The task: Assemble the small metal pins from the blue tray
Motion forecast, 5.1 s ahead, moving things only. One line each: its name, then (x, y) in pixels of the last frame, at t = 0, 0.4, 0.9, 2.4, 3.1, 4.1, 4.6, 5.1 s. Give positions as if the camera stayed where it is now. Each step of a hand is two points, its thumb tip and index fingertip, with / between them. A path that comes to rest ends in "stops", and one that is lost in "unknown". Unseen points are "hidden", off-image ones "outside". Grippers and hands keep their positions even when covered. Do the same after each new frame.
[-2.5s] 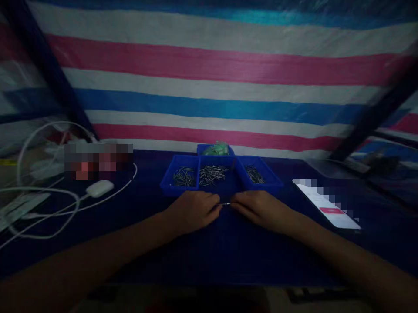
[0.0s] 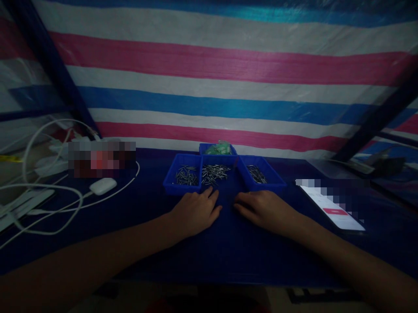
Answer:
left hand: (220, 207)/(219, 192) (222, 206)/(221, 187) (224, 208)/(220, 190) (221, 212)/(216, 211) (219, 214)/(219, 211) (221, 214)/(219, 209) (224, 212)/(216, 211) (221, 211)/(220, 208)
right hand: (238, 206)/(239, 208) (237, 209)/(235, 209) (237, 210)/(236, 210) (238, 209)/(236, 211) (240, 215)/(236, 217) (239, 213)/(235, 215) (236, 212)/(232, 213) (233, 216)/(223, 206)

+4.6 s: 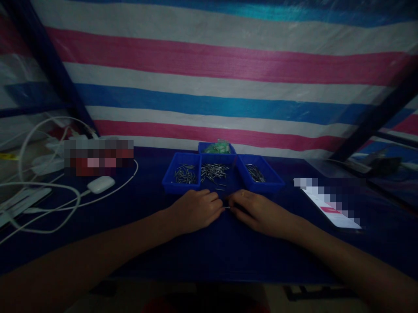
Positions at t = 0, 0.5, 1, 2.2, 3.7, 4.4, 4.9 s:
small metal pin: (227, 208) (227, 207) (227, 205) (230, 203) (227, 199) stops
left hand: (223, 210)/(215, 210) (220, 209)/(219, 207) (221, 207)/(220, 204) (225, 208)/(231, 202) (221, 202)/(219, 202) (216, 200)/(215, 200) (219, 201)/(214, 201)
right hand: (235, 210)/(230, 211) (232, 214)/(222, 205) (233, 208)/(229, 206) (235, 205)/(229, 206) (236, 204)/(233, 205) (238, 200)/(234, 200) (237, 199)/(241, 206)

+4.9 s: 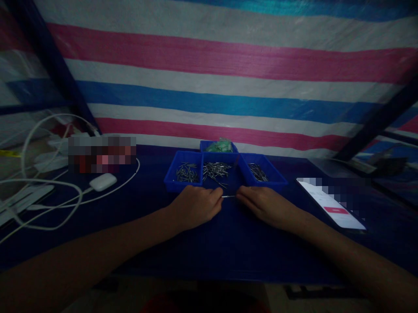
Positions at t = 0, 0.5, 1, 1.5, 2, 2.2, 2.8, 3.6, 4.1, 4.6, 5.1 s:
left hand: (221, 200)/(216, 200) (221, 200)/(215, 201) (221, 199)/(215, 202) (220, 198)/(216, 200) (221, 199)/(216, 201) (226, 203)/(227, 200) (229, 219)/(232, 216) (221, 203)/(216, 204) (220, 202)/(217, 203) stops
right hand: (239, 198)/(243, 205) (238, 200)/(240, 205) (240, 199)/(238, 199) (238, 201)/(235, 197) (239, 200)/(240, 205) (238, 204)/(239, 208) (237, 212)/(237, 216) (238, 202)/(235, 205) (240, 205)/(237, 205) (238, 203)/(238, 207) (238, 201)/(236, 201)

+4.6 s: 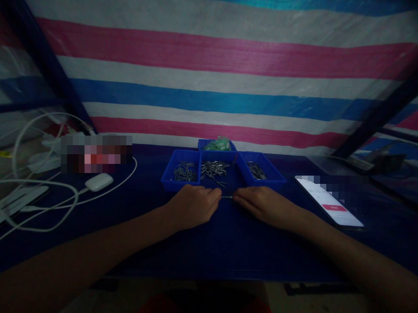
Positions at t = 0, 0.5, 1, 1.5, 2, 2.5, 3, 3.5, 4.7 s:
small metal pin: (220, 183) (220, 183) (220, 183) (221, 184) (221, 188) (221, 201) (223, 199) (226, 201) (226, 208)
left hand: (217, 199)/(213, 201) (219, 199)/(214, 200) (218, 201)/(212, 204) (215, 201)/(210, 201) (215, 202)/(210, 201) (215, 204)/(212, 203) (217, 205)/(214, 202) (220, 204)/(216, 203) (224, 210)/(224, 210)
right hand: (236, 202)/(236, 205) (236, 200)/(234, 200) (261, 167)/(263, 166) (229, 202)/(220, 193) (228, 202)/(220, 192) (232, 214)/(220, 209) (234, 207)/(224, 201) (233, 205)/(227, 203) (233, 209)/(230, 209)

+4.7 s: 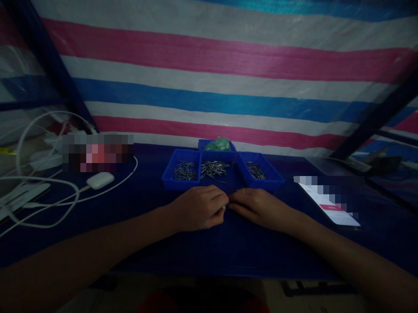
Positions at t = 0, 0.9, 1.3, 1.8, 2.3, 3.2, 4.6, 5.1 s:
small metal pin: (225, 207) (226, 200) (226, 200) (228, 204) (228, 205) (228, 206) (231, 205) (229, 196)
left hand: (223, 209)/(223, 208) (223, 205)/(217, 204) (221, 203)/(217, 203) (222, 207)/(220, 206) (222, 207)/(217, 207) (226, 215)/(222, 215) (227, 209)/(231, 205) (223, 201)/(224, 197)
right hand: (232, 208)/(229, 208) (234, 202)/(230, 205) (233, 205)/(229, 207) (233, 207)/(231, 208) (232, 209)/(229, 208) (236, 212)/(231, 211) (233, 206)/(233, 212) (237, 200)/(233, 200)

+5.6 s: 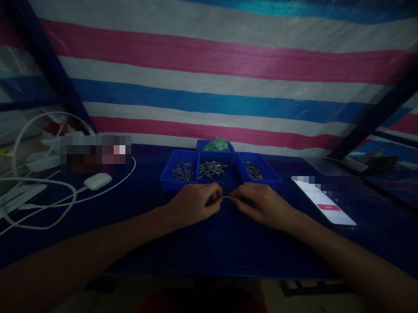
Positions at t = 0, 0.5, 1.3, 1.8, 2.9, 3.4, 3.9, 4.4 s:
small metal pin: (226, 197) (229, 206) hidden hidden hidden hidden hidden hidden
small metal pin: (219, 183) (219, 183) (220, 186) (221, 191) (223, 206) (224, 206) stops
left hand: (220, 202)/(221, 198) (226, 210)/(229, 207) (199, 177)/(197, 177) (218, 211)/(215, 209) (220, 210)/(213, 208) (220, 210)/(213, 210) (219, 206)/(212, 206) (222, 207)/(218, 205)
right hand: (236, 202)/(231, 202) (231, 205)/(228, 208) (228, 207)/(220, 194) (227, 208)/(219, 195) (233, 208)/(226, 211) (231, 209)/(225, 212) (230, 207)/(229, 208) (231, 207)/(230, 209)

